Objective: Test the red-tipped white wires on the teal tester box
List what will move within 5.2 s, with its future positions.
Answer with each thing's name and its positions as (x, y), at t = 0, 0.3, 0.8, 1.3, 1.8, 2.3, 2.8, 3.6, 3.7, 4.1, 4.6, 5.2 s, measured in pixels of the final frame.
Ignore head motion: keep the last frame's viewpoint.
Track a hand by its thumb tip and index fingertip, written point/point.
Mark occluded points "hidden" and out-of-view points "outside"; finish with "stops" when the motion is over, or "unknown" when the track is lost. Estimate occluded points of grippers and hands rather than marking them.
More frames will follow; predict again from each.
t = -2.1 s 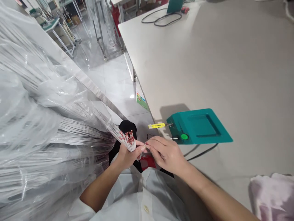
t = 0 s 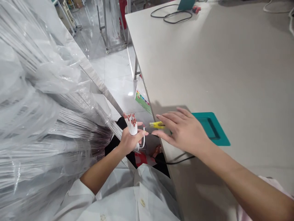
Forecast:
bundle of red-tipped white wires: (132, 126) (125, 128) (127, 132) (130, 132) (128, 132) (130, 133) (132, 133) (127, 133) (126, 133) (129, 136) (122, 131) (128, 134)
left hand: (146, 131)/(143, 124) (139, 134)/(139, 132) (140, 142)/(142, 142) (144, 142)/(142, 140) (141, 135)/(142, 137) (142, 134)/(144, 134) (144, 136)/(145, 137) (140, 136)/(141, 141) (139, 136)/(141, 140) (142, 144)/(141, 147) (135, 138)/(135, 141) (141, 140)/(142, 143)
right hand: (155, 131)/(156, 120) (146, 135)/(141, 132) (144, 139)/(142, 140) (145, 143)/(141, 142) (146, 135)/(146, 139) (144, 138)/(140, 139) (146, 136)/(145, 136) (148, 135)/(145, 136) (149, 134)/(146, 131) (144, 142)/(141, 145) (136, 138)/(135, 140) (145, 139)/(141, 137)

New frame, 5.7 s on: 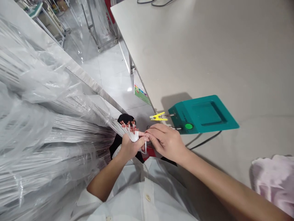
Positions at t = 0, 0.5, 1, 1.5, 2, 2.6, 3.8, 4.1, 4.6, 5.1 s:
bundle of red-tipped white wires: (132, 133) (132, 125) (136, 119) (135, 119) (137, 118) (130, 124) (135, 132) (123, 128) (130, 130) (134, 130)
left hand: (147, 138)/(148, 141) (146, 128)/(143, 119) (151, 122)/(147, 114) (150, 121)/(148, 115) (151, 122)/(149, 115) (145, 126)/(142, 120) (150, 141)/(146, 143) (139, 127)/(141, 128) (144, 130)/(146, 133) (145, 132)/(147, 135)
right hand: (150, 134)/(146, 133) (163, 121)/(160, 113) (168, 113)/(168, 117) (168, 113)/(168, 118) (163, 117)/(165, 114) (156, 126)/(156, 117) (142, 133)/(139, 134) (146, 129)/(144, 132) (150, 128)/(145, 127) (150, 128)/(148, 131)

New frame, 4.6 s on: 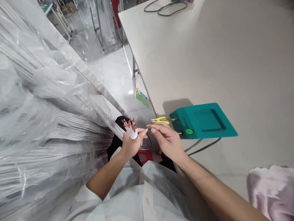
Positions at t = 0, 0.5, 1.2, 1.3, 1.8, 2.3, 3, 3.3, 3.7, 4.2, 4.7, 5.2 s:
bundle of red-tipped white wires: (132, 131) (135, 132) (133, 133) (130, 133) (122, 130) (130, 134) (134, 133) (133, 128) (136, 123) (139, 122) (137, 123) (127, 127)
left hand: (145, 132)/(147, 135) (147, 134)/(148, 137) (146, 139)/(144, 145) (144, 139)/(143, 144) (136, 133)/(135, 140) (143, 136)/(145, 141) (148, 138)/(150, 139) (146, 131)/(145, 125) (149, 125)/(148, 117) (154, 125)/(150, 117) (151, 126)/(149, 118) (142, 130)/(142, 129)
right hand: (152, 130)/(147, 129) (152, 130)/(149, 133) (150, 138)/(145, 141) (147, 139)/(145, 142) (137, 132)/(136, 133) (146, 135)/(143, 135) (150, 133)/(148, 137) (160, 129)/(158, 127) (167, 119)/(167, 120) (168, 118)/(170, 121) (160, 124)/(164, 115) (155, 133)/(149, 129)

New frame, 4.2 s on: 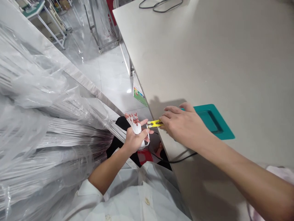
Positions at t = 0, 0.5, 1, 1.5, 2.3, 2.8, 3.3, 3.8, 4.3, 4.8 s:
bundle of red-tipped white wires: (135, 125) (133, 126) (123, 132) (126, 135) (133, 139) (127, 136) (129, 136) (137, 138) (123, 132) (129, 140)
left hand: (150, 129)/(146, 119) (147, 130)/(145, 121) (138, 135)/(137, 133) (142, 142)/(142, 141) (145, 145)/(145, 145) (139, 137)/(142, 134) (143, 140)/(144, 141) (145, 146)/(141, 153) (136, 137)/(136, 143) (142, 147)/(141, 151)
right hand: (164, 122)/(166, 124) (156, 128)/(159, 118) (150, 138)/(144, 134) (144, 139)/(142, 140) (142, 140)/(140, 142) (145, 138)/(142, 140) (146, 139)/(144, 139) (150, 144)/(152, 149) (150, 141)/(145, 140) (145, 144)/(142, 149)

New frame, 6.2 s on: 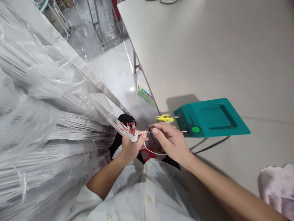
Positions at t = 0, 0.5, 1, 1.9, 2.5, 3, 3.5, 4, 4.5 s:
bundle of red-tipped white wires: (131, 133) (135, 134) (134, 139) (136, 137) (138, 123) (142, 119) (142, 118) (132, 123) (130, 131)
left hand: (145, 134)/(147, 139) (147, 137)/(149, 144) (149, 139)/(152, 142) (149, 138)/(150, 139) (153, 125)/(153, 118) (158, 123)/(154, 115) (157, 123)/(153, 115) (148, 127)/(145, 123) (147, 136)/(145, 137)
right hand: (153, 131)/(151, 133) (150, 135)/(149, 135) (151, 136)/(153, 143) (155, 137)/(151, 138) (175, 116)/(172, 117) (175, 113)/(177, 119) (169, 123)/(163, 110) (162, 125)/(158, 118) (148, 132)/(148, 133)

